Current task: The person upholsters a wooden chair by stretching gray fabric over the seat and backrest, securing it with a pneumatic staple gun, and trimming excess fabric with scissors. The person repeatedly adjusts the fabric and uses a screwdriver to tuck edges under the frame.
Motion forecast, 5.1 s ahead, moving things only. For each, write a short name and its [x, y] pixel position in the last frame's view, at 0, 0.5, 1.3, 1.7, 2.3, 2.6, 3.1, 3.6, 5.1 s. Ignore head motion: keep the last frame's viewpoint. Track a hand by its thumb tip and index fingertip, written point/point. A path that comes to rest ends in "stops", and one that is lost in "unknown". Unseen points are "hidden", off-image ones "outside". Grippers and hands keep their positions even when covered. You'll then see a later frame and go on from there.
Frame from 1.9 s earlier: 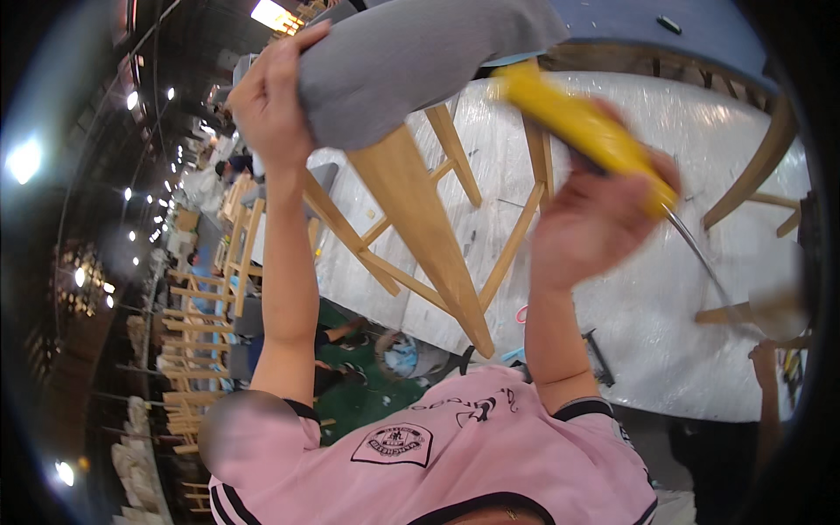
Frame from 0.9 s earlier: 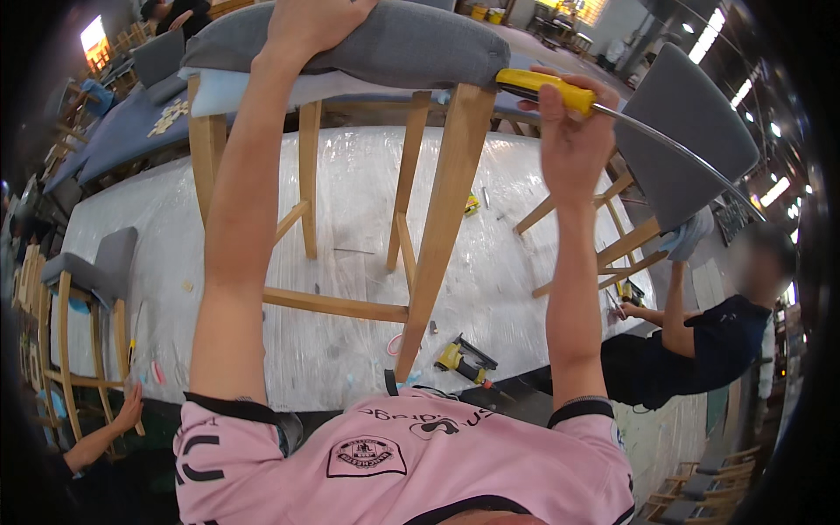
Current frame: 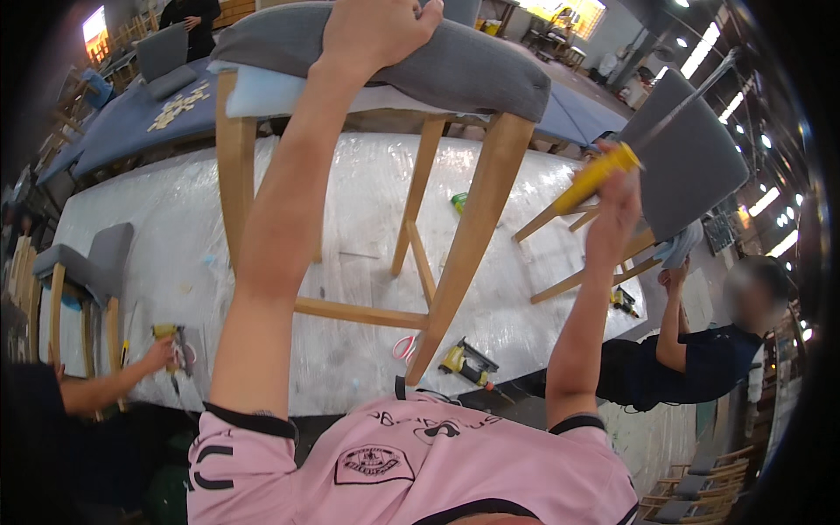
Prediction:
wooden chair with gray upholstery: [381, 85] [365, 107] [373, 116] [382, 107] [361, 117] [353, 131] [353, 125] [359, 118] [411, 167]
long yellow-handled screwdriver: [627, 157] [532, 312] [471, 290] [473, 299] [446, 289] [431, 296] [432, 288] [495, 234] hidden
left hand: [441, 6]/[407, 22] [427, 44]/[391, 20] [384, 102]/[413, 15] [380, 102]/[408, 13] [384, 97]/[411, 13] [372, 97]/[403, 12] [379, 98]/[410, 12] [379, 94]/[404, 12] [395, 186]/[433, 81]
right hand: [617, 174]/[604, 151] [547, 312]/[546, 283] [517, 287]/[523, 262] [498, 286]/[507, 264] [501, 287]/[501, 265] [491, 287]/[494, 265] [489, 286]/[493, 263] [565, 238]/[571, 192] [473, 329]/[477, 322]

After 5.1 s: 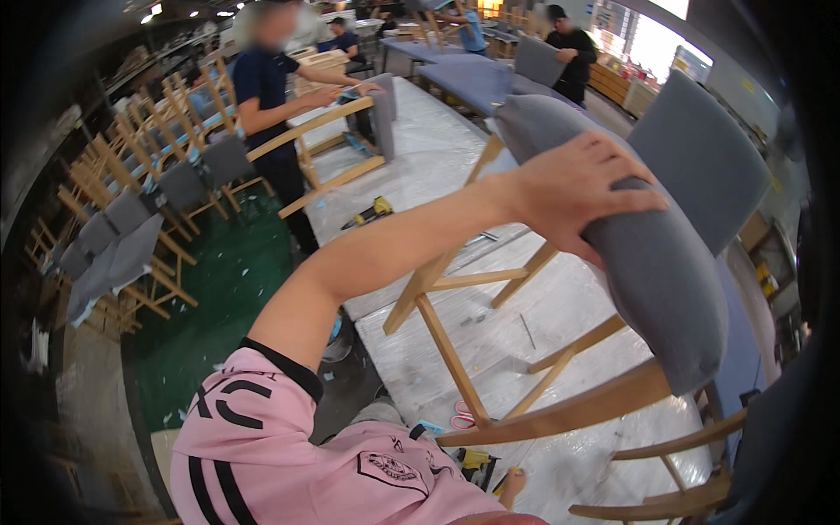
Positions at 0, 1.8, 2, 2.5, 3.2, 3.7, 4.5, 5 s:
wooden chair with gray upholstery: [617, 256] [630, 221] [641, 217] [624, 232] [659, 255] [658, 219] [642, 232] [647, 244]
yellow and black pneumatic staple gun: [478, 467] [478, 467] [478, 467] [478, 467] [478, 467] [478, 467] [565, 509] [631, 443]
left hand: [600, 264]/[665, 210] [540, 133]/[537, 154] [543, 140]/[548, 155] [512, 143]/[523, 163] [624, 144]/[632, 114] [680, 244]/[728, 202] [738, 289]/[751, 253] [696, 305]/[754, 288]
right hand: [513, 465]/[521, 467] [671, 371]/[666, 370] [676, 364]/[683, 368] [651, 252]/[643, 261] [544, 498]/[533, 496] [473, 461]/[461, 455] [556, 499]/[573, 516] [624, 389]/[631, 397]

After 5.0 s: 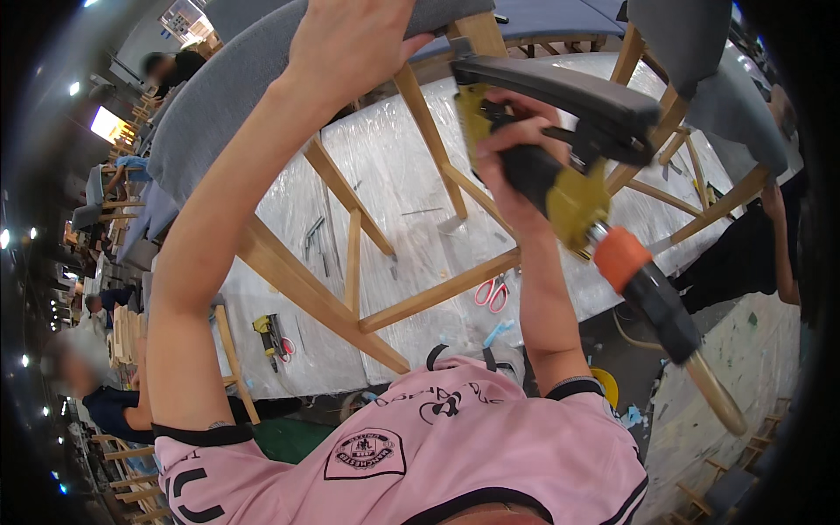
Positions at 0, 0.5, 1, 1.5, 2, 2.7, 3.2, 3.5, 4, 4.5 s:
wooden chair with gray upholstery: [322, 85] [321, 97] [316, 98] [323, 93] [321, 108] [312, 139] [315, 121] [311, 114] [326, 125] [311, 131]
yellow and black pneumatic staple gun: [551, 157] [526, 132] [525, 103] [540, 154] [533, 159] [513, 142] [518, 170] [499, 175] [490, 146] [488, 178]
left hand: [416, 35]/outside [419, 46]/outside outside [410, 50]/outside [408, 67]/outside [403, 22]/outside [384, 69]/outside [375, 75]/outside [365, 12]/outside [365, 87]/outside
right hand: [483, 148]/[493, 143] [470, 137]/[475, 119] [467, 120]/[471, 111] [461, 158]/[473, 150] [470, 157]/[465, 135] [464, 141]/[466, 133] [448, 165]/[450, 160] [440, 185]/[435, 146] [441, 158]/[443, 149] [425, 190]/[427, 188]

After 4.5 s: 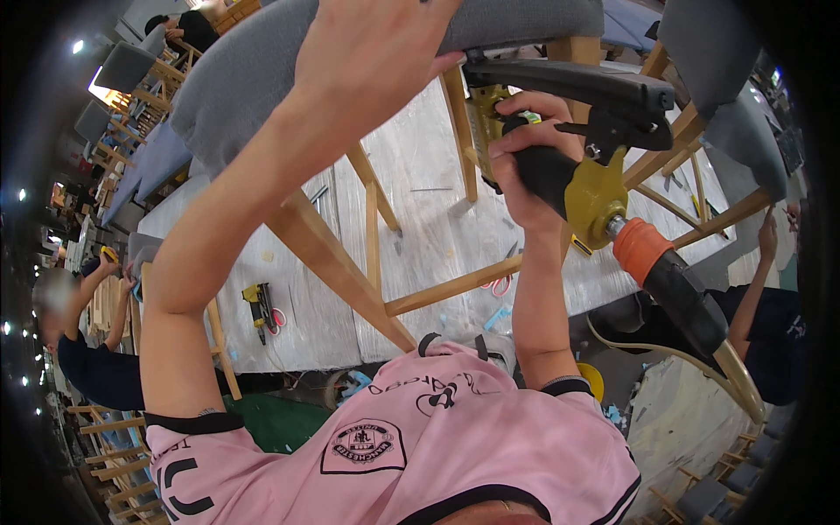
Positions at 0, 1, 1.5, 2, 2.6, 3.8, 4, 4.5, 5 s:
wooden chair with gray upholstery: [387, 72] [366, 78] [372, 66] [364, 75] [359, 76] [358, 66] [363, 75] [363, 71] [358, 67]
yellow and black pneumatic staple gun: [571, 151] [534, 141] [516, 163] [490, 151] [480, 180] [460, 154] [480, 154] [438, 202] [409, 193]
left hand: [452, 43]/outside [433, 13]/outside [389, 48]/outside outside [379, 66]/outside outside [387, 50]/outside [349, 81]/outside [331, 65]/outside
right hand: [495, 154]/[503, 150] [481, 144]/[488, 137] [451, 171]/[458, 165] [453, 156]/[461, 148] [435, 175]/[441, 170] [440, 146]/[441, 138] [454, 146]/[458, 141] [398, 193]/[397, 191] [391, 193]/[390, 187]

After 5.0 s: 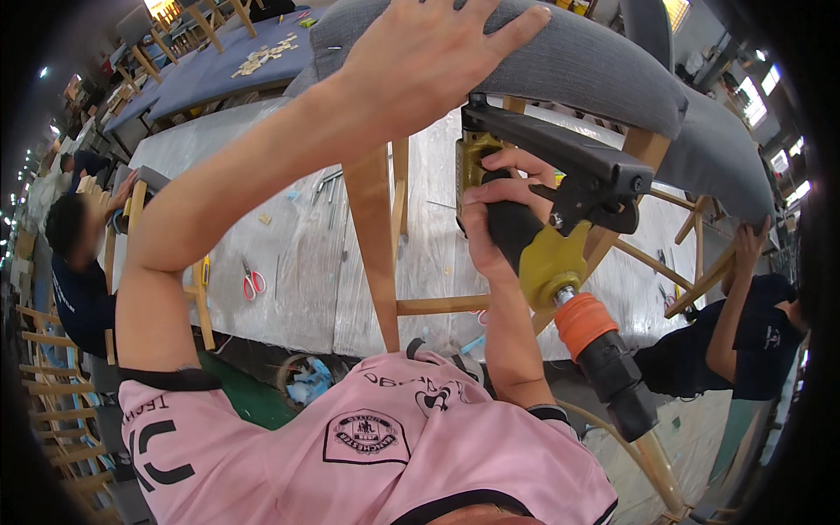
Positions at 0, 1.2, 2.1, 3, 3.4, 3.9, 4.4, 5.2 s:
wooden chair with gray upholstery: [499, 79] [476, 69] [497, 25] [499, 49] [499, 108] [443, 169] [445, 158] [446, 19]
yellow and black pneumatic staple gun: [538, 210] [517, 200] [609, 315] [561, 314] stops
left hand: [475, 64]/outside [428, 75]/outside outside outside [203, 155]/[192, 121] [253, 351]/[294, 274] [417, 168]/[416, 161] [320, 24]/[352, 51]
right hand: [472, 199]/[479, 193] [444, 194]/[449, 194] [605, 311]/[605, 304] [572, 237]/[567, 224] [556, 244]/[561, 235] [551, 188]/[550, 170] [530, 95]/[533, 91] [521, 148]/[534, 145]

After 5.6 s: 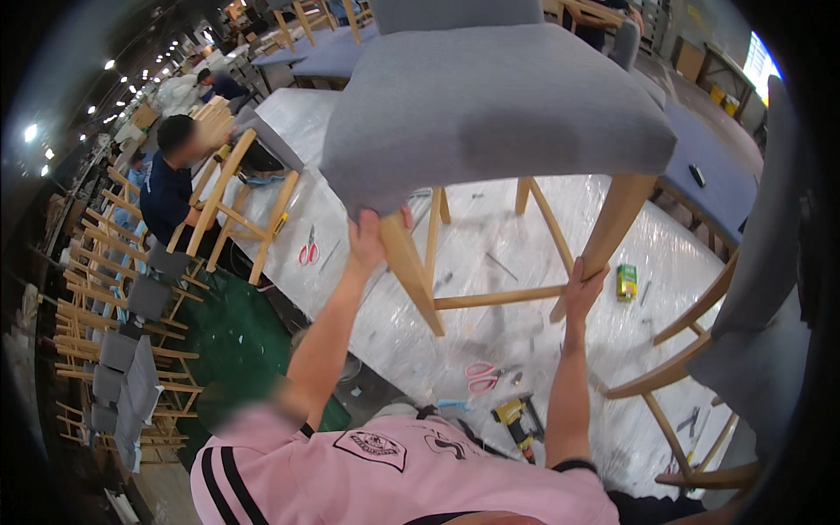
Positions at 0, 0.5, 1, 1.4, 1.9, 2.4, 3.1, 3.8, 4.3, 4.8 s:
wooden chair with gray upholstery: [499, 138] [520, 203] [520, 252] [437, 281] [442, 265] [439, 260] [438, 257] [443, 257] [444, 261] [450, 262]
red and white scissors: [488, 375] [482, 373] [491, 373] [463, 350] [456, 350] [461, 348] [458, 340] [461, 331] [493, 382] [482, 398]
left hand: [354, 206]/[398, 197] [415, 251]/[425, 238] [444, 254]/[394, 157] [437, 255]/[398, 174] [426, 261]/[402, 182] [425, 265]/[398, 175] [418, 266]/[391, 173] [425, 271]/[392, 166] [426, 266]/[391, 172] [431, 261]/[400, 171]
right hand: [575, 259]/[592, 256] [476, 364]/[486, 354] [477, 369]/[489, 367] [445, 328]/[475, 302] [421, 321]/[451, 275] [417, 331]/[450, 280] [418, 309]/[446, 282] [418, 305]/[447, 275] [484, 372]/[502, 374] [461, 267]/[456, 246]

